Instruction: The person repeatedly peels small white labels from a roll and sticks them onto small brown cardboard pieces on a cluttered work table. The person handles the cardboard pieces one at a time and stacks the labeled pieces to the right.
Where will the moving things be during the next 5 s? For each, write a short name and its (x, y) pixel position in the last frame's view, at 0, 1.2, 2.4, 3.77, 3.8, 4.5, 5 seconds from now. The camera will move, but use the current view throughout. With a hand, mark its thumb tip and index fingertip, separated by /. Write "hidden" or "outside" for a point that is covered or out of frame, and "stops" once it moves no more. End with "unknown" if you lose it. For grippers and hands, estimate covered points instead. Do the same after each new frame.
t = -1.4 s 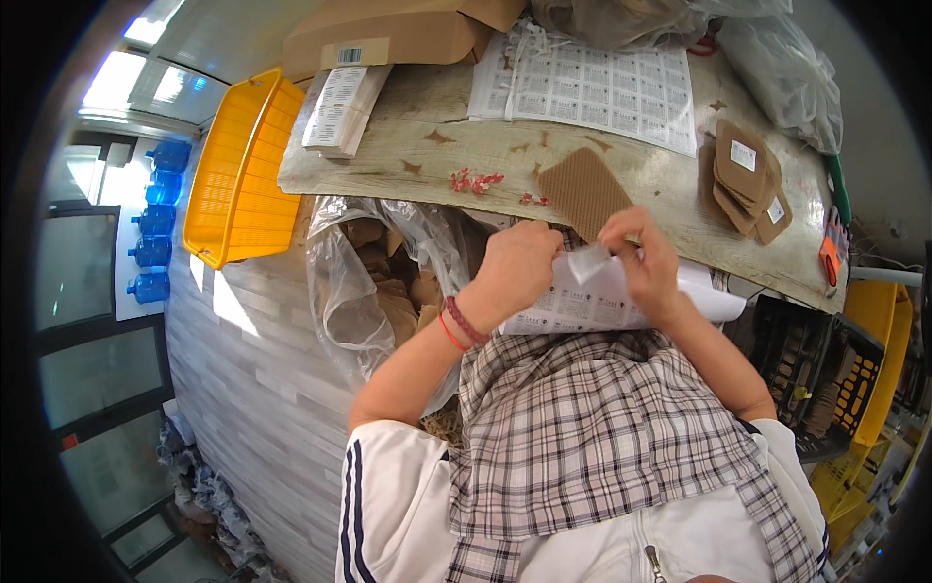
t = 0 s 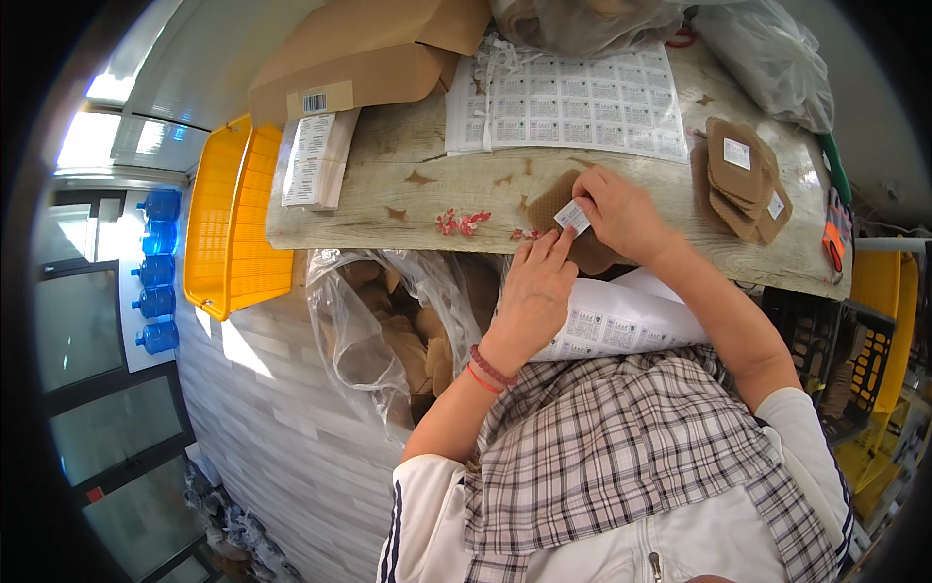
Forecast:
curled white label sheet: (612, 316) (618, 321) (547, 338) (552, 339) (552, 339) (551, 347) (530, 335)
brown cardboard piece: (574, 219) (753, 166) (756, 179) stops
small white label: (572, 219) (759, 162) (760, 174) stops
small white label: hidden hidden hidden hidden hidden (648, 338) (585, 212)
left hand: (561, 281)/(563, 275) (531, 287)/(531, 285) (576, 337)/(576, 318) (577, 342)/(587, 315) (578, 343)/(588, 316) (589, 324)/(588, 326) (596, 296)/(583, 284)
right hand: (582, 200)/(583, 194) (783, 152)/(802, 138) (650, 310)/(652, 292) (650, 315)/(651, 302) (651, 315)/(652, 303) (664, 345)/(670, 342) (597, 195)/(595, 193)

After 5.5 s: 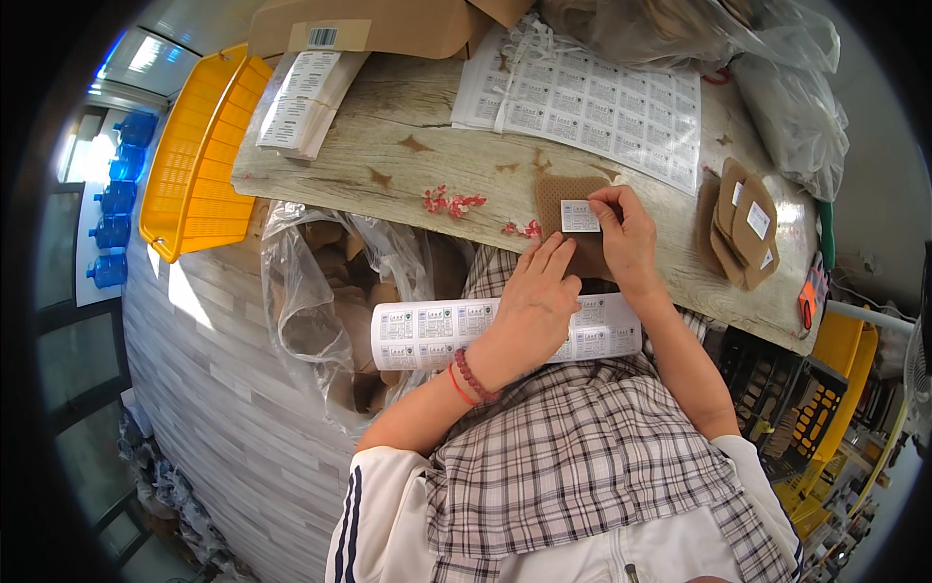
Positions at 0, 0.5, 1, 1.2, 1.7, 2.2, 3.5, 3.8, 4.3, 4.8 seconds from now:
brown cardboard piece: (575, 224) (575, 224) (575, 224) (575, 224) (575, 224) (590, 220) (743, 201) stops
small white label: (580, 216) (580, 216) (580, 217) (580, 217) (580, 215) (588, 204) (752, 199) stops
small white label: hidden hidden hidden hidden hidden hidden hidden hidden (588, 318) (580, 226)
left hand: (574, 307)/(567, 294) (576, 309)/(566, 298) (576, 308)/(565, 300) (574, 306)/(563, 299) (569, 303)/(560, 290) (570, 290)/(560, 277) (568, 299)/(567, 289) (563, 299)/(564, 292) (552, 304)/(548, 297) (558, 293)/(558, 290)
right hand: (595, 203)/(597, 198) (597, 203)/(599, 200) (596, 205)/(599, 204) (596, 203)/(599, 203) (603, 200)/(607, 182) (617, 185)/(619, 182) (598, 301)/(600, 288) (597, 309)/(597, 302) (604, 323)/(605, 321) (588, 210)/(585, 207)

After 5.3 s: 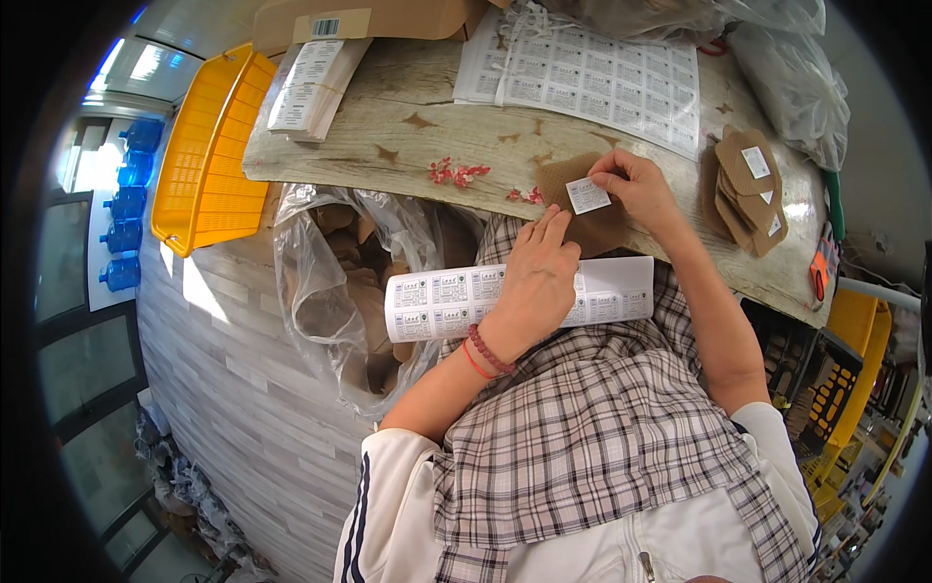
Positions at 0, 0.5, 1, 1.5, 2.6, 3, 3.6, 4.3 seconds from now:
brown cardboard piece: (585, 203) (585, 203) (585, 203) (588, 203) (748, 161) stops
small white label: (588, 195) (584, 197) (580, 194) (586, 192) (750, 154) stops
left hand: (565, 266)/(564, 261) (567, 264)/(564, 264) (566, 263)/(564, 259) (571, 259)/(569, 255) (378, 307)/(374, 306) (394, 287)/(340, 282) (371, 303)/(327, 295) (341, 323)/(332, 332)
right hand: (591, 178)/(591, 176) (590, 180)/(591, 180) (590, 188)/(587, 148) (600, 172)/(606, 166) (650, 192)/(648, 170) (655, 198)/(651, 169) (660, 205)/(653, 173) (651, 199)/(644, 170)

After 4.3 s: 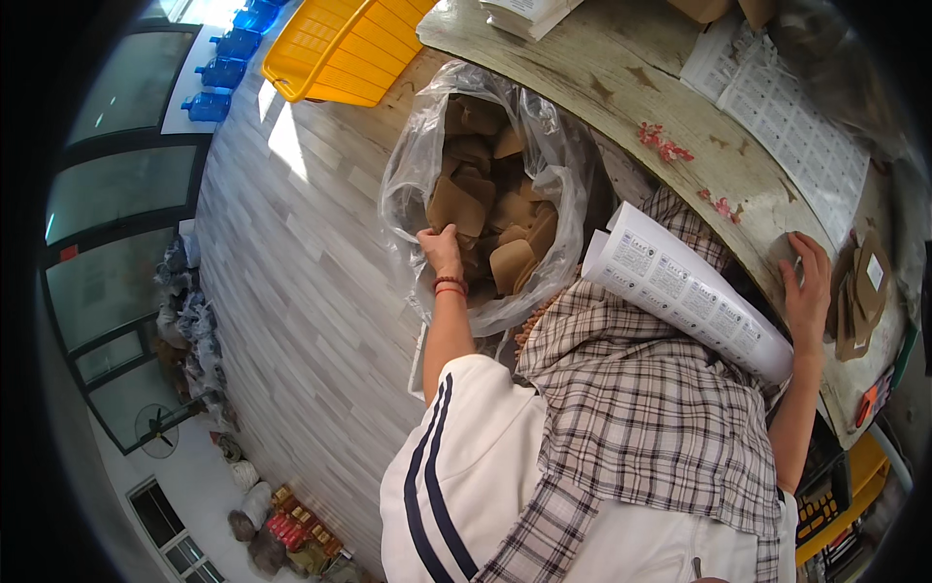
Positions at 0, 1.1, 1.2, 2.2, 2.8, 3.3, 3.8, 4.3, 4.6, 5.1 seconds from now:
stack of brown cardboard pieces: (460, 204) (768, 189) (764, 189) (721, 208) (747, 200) (757, 218) (755, 217) (749, 215) (748, 215) (766, 197)
left hand: (450, 223)/(435, 227) (762, 204)/(760, 170) (757, 204)/(756, 173) (719, 159)/(726, 172) (740, 202)/(738, 181) (750, 237)/(750, 200) (751, 236)/(752, 202) (741, 220)/(738, 190) (735, 212)/(737, 189) (744, 190)/(750, 173)
right hand: (789, 262)/(795, 237) (797, 192)/(801, 185) (799, 194)/(801, 188) (763, 216)/(761, 198) (817, 229)/(816, 228) (783, 217)/(779, 214) (783, 217)/(777, 212) (786, 224)/(779, 219) (786, 231)/(783, 224) (789, 226)/(785, 215)

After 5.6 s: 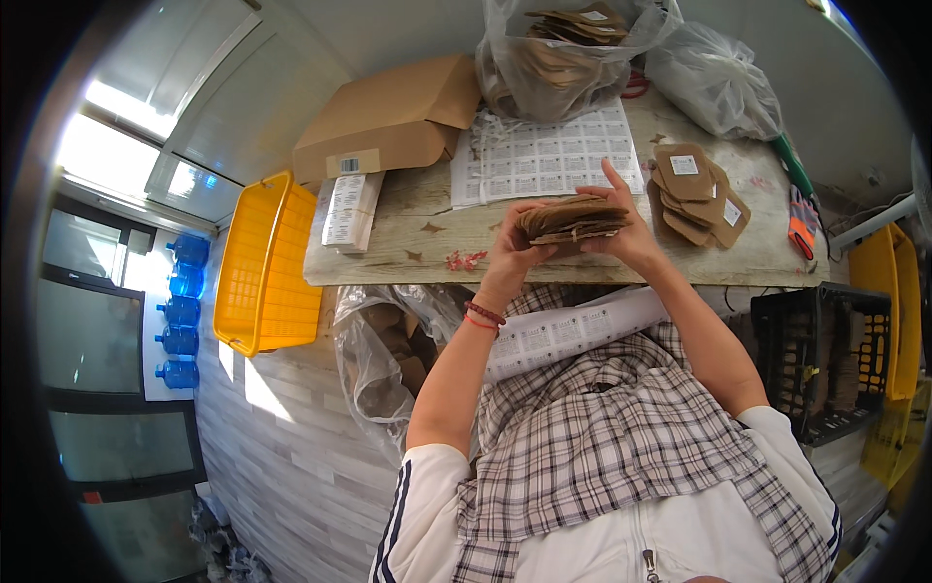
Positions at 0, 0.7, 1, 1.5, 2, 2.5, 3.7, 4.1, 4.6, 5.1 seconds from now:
curled white label sheet: (565, 331) (565, 331) (559, 335) (549, 338) (546, 335) (548, 336) (561, 324) stops
small white label: hidden hidden hidden hidden hidden hidden (613, 242) (590, 231) stops
left hand: (556, 251)/(542, 202) (565, 250)/(535, 191) (546, 325)/(542, 309) (562, 346)/(560, 315) (556, 340)/(559, 316) (572, 334)/(571, 318) (572, 312)/(560, 307) (579, 303)/(569, 297) stops
right hand: (578, 249)/(600, 163) (569, 232)/(575, 196) (565, 218)/(577, 202) (615, 298)/(612, 278) (610, 316)/(608, 307) (607, 328)/(609, 316) (623, 230)/(622, 231) (592, 213)/(594, 213) (592, 214)/(593, 213) (595, 211)/(593, 190)

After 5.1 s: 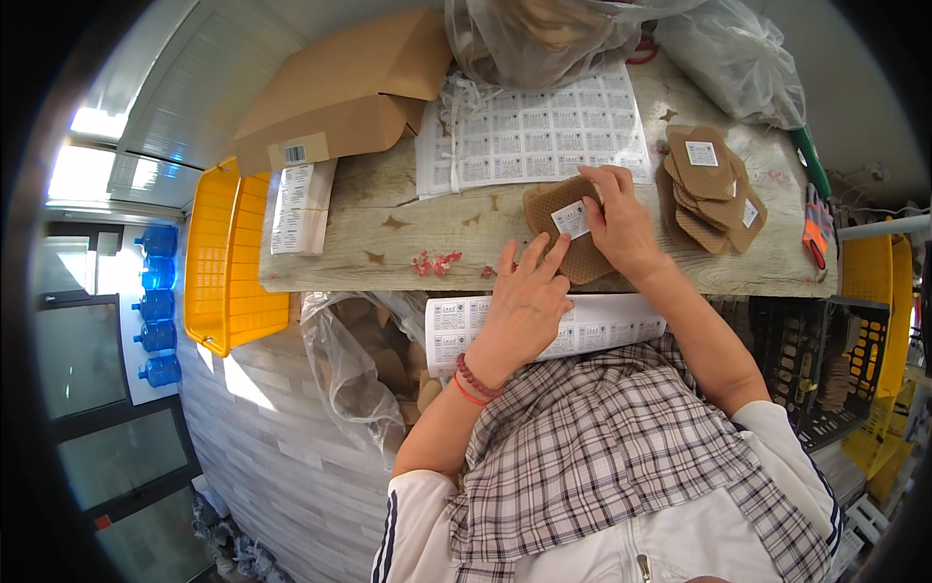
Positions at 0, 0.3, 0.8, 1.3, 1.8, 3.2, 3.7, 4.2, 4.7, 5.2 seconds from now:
curled white label sheet: (546, 329) (546, 329) (544, 315) (551, 330) (556, 333) (556, 319) (556, 319) (560, 315) (555, 328) (555, 331)
brown cardboard piece: (575, 227) (576, 226) (710, 152) (707, 169) (707, 169) (707, 169) (707, 169) hidden hidden hidden
brown cardboard piece: hidden hidden (566, 226) (566, 226) (566, 226) (566, 226) (569, 226) (701, 178) (695, 187) (695, 187)
small white label: (572, 220) (570, 213) (710, 141) (712, 163) (712, 163) (712, 163) (712, 163) hidden hidden hidden
small white label: hidden hidden hidden hidden (569, 322) (563, 220) (565, 217) (703, 169) (696, 182) (696, 182)
left hand: (568, 305)/(556, 297) (567, 301)/(554, 294) (560, 287)/(542, 281) (564, 306)/(551, 300) (536, 318)/(531, 305) (549, 293)/(547, 287) (550, 295)/(547, 289) (540, 293)/(536, 284) (505, 320)/(499, 303) (503, 323)/(502, 308)
right hand: (586, 200)/(585, 177) (586, 189)/(588, 182) (739, 132)/(751, 112) (575, 301)/(575, 294) (593, 330)/(595, 328) (573, 208)/(568, 181) (579, 192)/(579, 183) (739, 149)/(751, 129) (553, 303)/(549, 293) (545, 310)/(545, 306)

